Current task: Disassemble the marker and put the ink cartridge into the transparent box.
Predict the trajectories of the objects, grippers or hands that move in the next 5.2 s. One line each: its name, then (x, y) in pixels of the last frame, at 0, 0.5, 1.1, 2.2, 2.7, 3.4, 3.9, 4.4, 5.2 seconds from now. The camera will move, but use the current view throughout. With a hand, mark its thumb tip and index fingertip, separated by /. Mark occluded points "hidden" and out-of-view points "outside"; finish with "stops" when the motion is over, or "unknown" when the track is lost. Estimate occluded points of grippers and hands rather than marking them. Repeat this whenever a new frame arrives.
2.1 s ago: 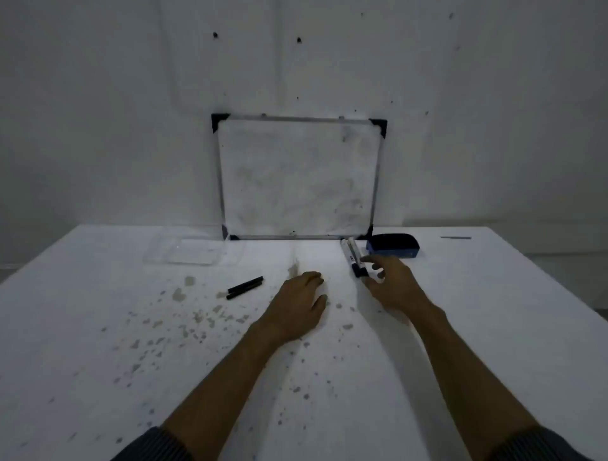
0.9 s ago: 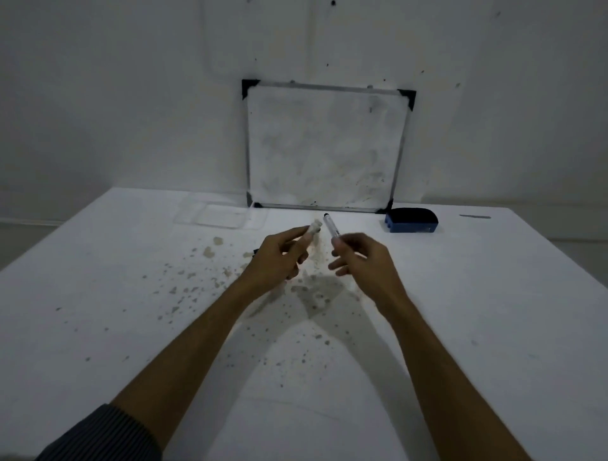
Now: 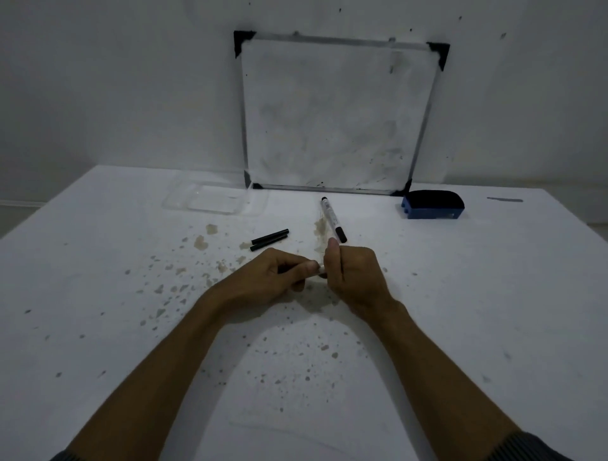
white marker with red print: (319, 271) (323, 255) (315, 258) (272, 257) (299, 233) (294, 245) (336, 226) (343, 224) hidden
left hand: (315, 257)/(316, 282) (319, 255)/(323, 244) (313, 257)/(318, 245) (267, 227)/(286, 232) (269, 228)/(292, 228) (276, 237)/(307, 235) (284, 232)/(307, 235) (279, 241)/(284, 236) (278, 228)/(281, 233)
right hand: (327, 242)/(326, 267) (336, 235)/(331, 267) (330, 237)/(327, 271) (312, 257)/(316, 253) (313, 238)/(319, 230) (282, 258)/(281, 255) (326, 226)/(321, 229) (348, 235)/(350, 216) (293, 248)/(295, 239)

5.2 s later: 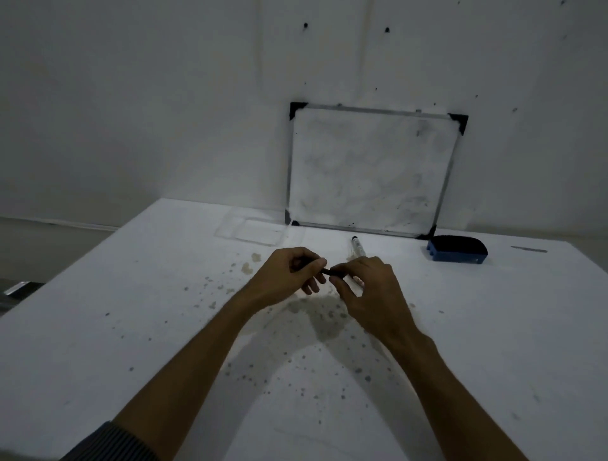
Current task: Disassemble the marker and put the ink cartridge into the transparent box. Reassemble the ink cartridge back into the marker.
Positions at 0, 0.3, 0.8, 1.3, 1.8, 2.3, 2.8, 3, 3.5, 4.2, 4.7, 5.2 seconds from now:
white marker with red print: hidden hidden hidden hidden hidden (373, 291) (391, 302) (396, 278) (314, 289) (318, 302) (317, 300) (313, 297)
black ink cartridge: (326, 271) (288, 226) (258, 226) stops
black ink cartridge: (306, 267) (306, 267) (306, 267) (306, 267) (306, 267) (341, 245) (410, 274) (428, 260) (378, 250) (358, 269) (358, 270) hidden
left hand: (321, 259)/(322, 264) (244, 243)/(228, 246) (249, 254)/(223, 239) (260, 255)/(240, 260) (301, 284)/(280, 268) (313, 284)/(299, 262) (400, 308)/(398, 297) (406, 279)/(400, 275) (330, 262)/(338, 273) (341, 282)/(345, 278) (339, 277)/(346, 279) (332, 269)/(341, 276)
right hand: (333, 277)/(334, 269) (297, 236)/(298, 232) (270, 228)/(272, 224) (285, 211)/(285, 211) (327, 264)/(317, 260) (361, 254)/(352, 248) (434, 286)/(426, 277) (441, 278)/(430, 272) (392, 259)/(382, 259) (376, 263)/(368, 258) (372, 263)/(367, 253) (355, 279)/(350, 271)

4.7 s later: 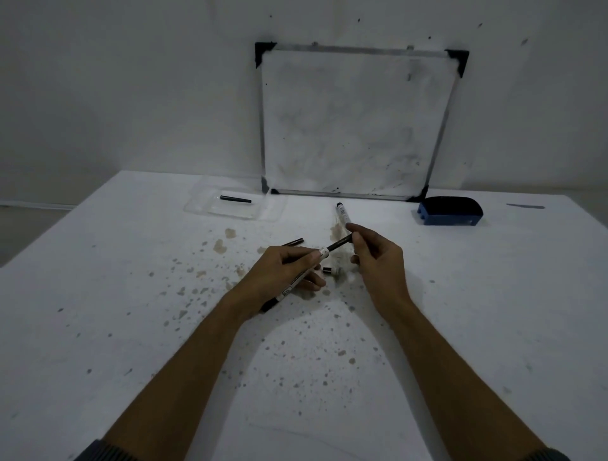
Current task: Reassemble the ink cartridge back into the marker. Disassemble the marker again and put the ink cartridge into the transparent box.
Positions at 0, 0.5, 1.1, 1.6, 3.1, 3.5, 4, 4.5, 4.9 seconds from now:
white marker with red print: (295, 279) (291, 276) (295, 280) (299, 278) (333, 244) (418, 228) (414, 234) (408, 241) (408, 241)
white marker with black print: (344, 217) (344, 217) (344, 217) (344, 217) (344, 217) (344, 217) (344, 217) (348, 220) (331, 242)
small white marker end plug: (330, 271) (330, 271) (343, 244) (332, 249) hidden hidden hidden hidden hidden
left hand: (319, 253)/(327, 254) (311, 244)/(322, 251) (322, 255)/(324, 253) (321, 255)/(328, 260) (313, 230)/(322, 233) (362, 257)/(340, 231) (351, 256)/(337, 234) (330, 267)/(325, 248) (306, 236)/(303, 220)
right hand: (356, 234)/(350, 223) (337, 253)/(331, 244) (352, 242)/(343, 228) (339, 248)/(332, 240) (342, 249)/(344, 242) (417, 233)/(425, 237) (384, 231)/(391, 222) (353, 234)/(357, 235) (361, 246)/(354, 242)

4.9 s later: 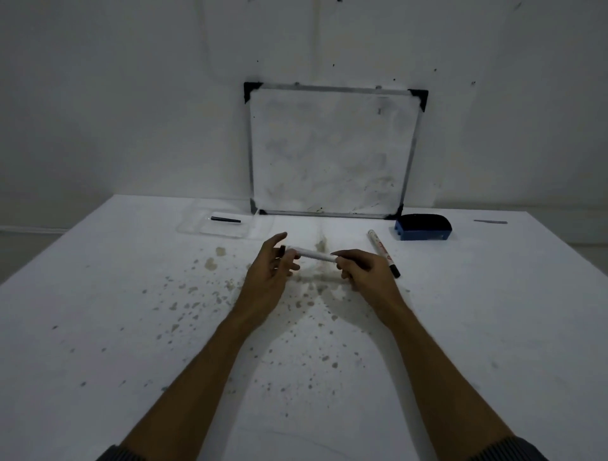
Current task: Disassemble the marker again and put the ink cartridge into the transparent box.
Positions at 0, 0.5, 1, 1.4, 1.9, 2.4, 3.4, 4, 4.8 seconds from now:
white marker with black print: (313, 255) (334, 257) (336, 255) (325, 249) (288, 270) (314, 280) (297, 267) (313, 276) (287, 262)
left hand: (291, 251)/(289, 236) (307, 261)/(314, 261) (305, 254)/(301, 281) (302, 256)/(304, 264) (275, 234)/(286, 242) (323, 278)/(327, 270) (309, 260)/(317, 261) (319, 275)/(319, 266) (287, 260)/(292, 260)
right hand: (342, 259)/(335, 256) (327, 249)/(318, 260) (327, 247)/(320, 263) (346, 240)/(379, 234) (303, 265)/(300, 263) (331, 251)/(334, 285) (342, 249)/(335, 278) (335, 253)/(337, 283) (333, 262)/(336, 259)

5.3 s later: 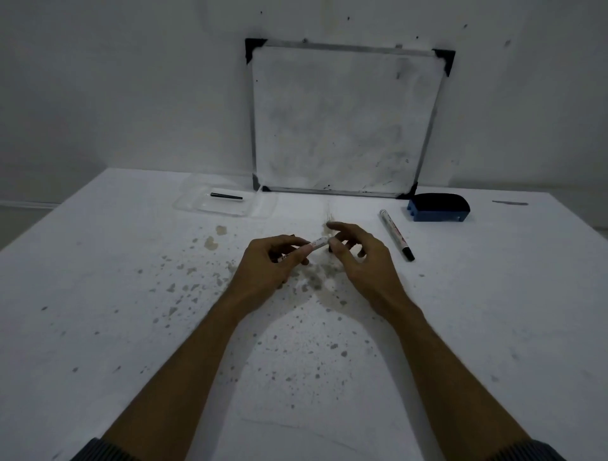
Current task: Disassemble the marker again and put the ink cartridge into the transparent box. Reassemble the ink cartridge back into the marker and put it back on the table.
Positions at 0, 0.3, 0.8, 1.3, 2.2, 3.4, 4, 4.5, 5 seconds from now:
white marker with black print: (313, 245) (304, 234) (296, 231) (308, 233) (263, 218) (292, 269) stops
black ink cartridge: hidden hidden hidden (362, 242) (330, 237) (293, 230) (223, 196) stops
left hand: (308, 246)/(310, 242) (299, 234)/(291, 217) (311, 230)/(314, 230) (331, 237)/(334, 235) (272, 209)/(286, 232) (252, 229)/(245, 231) (221, 232)/(205, 225) (222, 231)/(208, 226) (246, 247)/(237, 238)
right hand: (332, 241)/(330, 226) (345, 230)/(340, 227) (369, 221)/(335, 226) (380, 225)/(342, 217) (342, 237)/(336, 229) (296, 234)/(296, 228) (228, 190)/(230, 188) (228, 175)/(232, 178) (287, 240)/(283, 231)

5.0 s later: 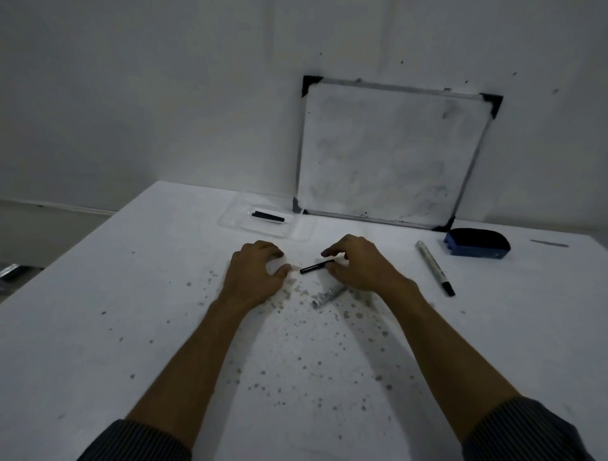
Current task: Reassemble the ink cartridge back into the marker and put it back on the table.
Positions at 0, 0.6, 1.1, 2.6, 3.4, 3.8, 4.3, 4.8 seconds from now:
white marker with black print: (332, 295) (338, 288) (310, 254) (332, 299) (335, 301) (335, 302) (342, 297) (328, 303)
black ink cartridge: (317, 266) (358, 253) (379, 259) hidden hidden hidden hidden hidden
small black marker end plug: (379, 282) (379, 282) (379, 282) hidden (378, 275) (377, 277) (376, 276) (366, 279)
left hand: (289, 268)/(279, 259) (339, 306)/(321, 284) (293, 247)/(293, 244) (354, 273)/(363, 276) (357, 287)/(364, 275) (359, 288)/(363, 274) (361, 288)/(364, 275) (349, 281)/(354, 296)
right hand: (328, 265)/(324, 255) (372, 267)/(371, 263) (391, 273)/(385, 269) (382, 270)/(373, 268) (385, 270)/(381, 261) (383, 271)/(378, 266) (381, 271)/(376, 264) (374, 279)/(367, 270)

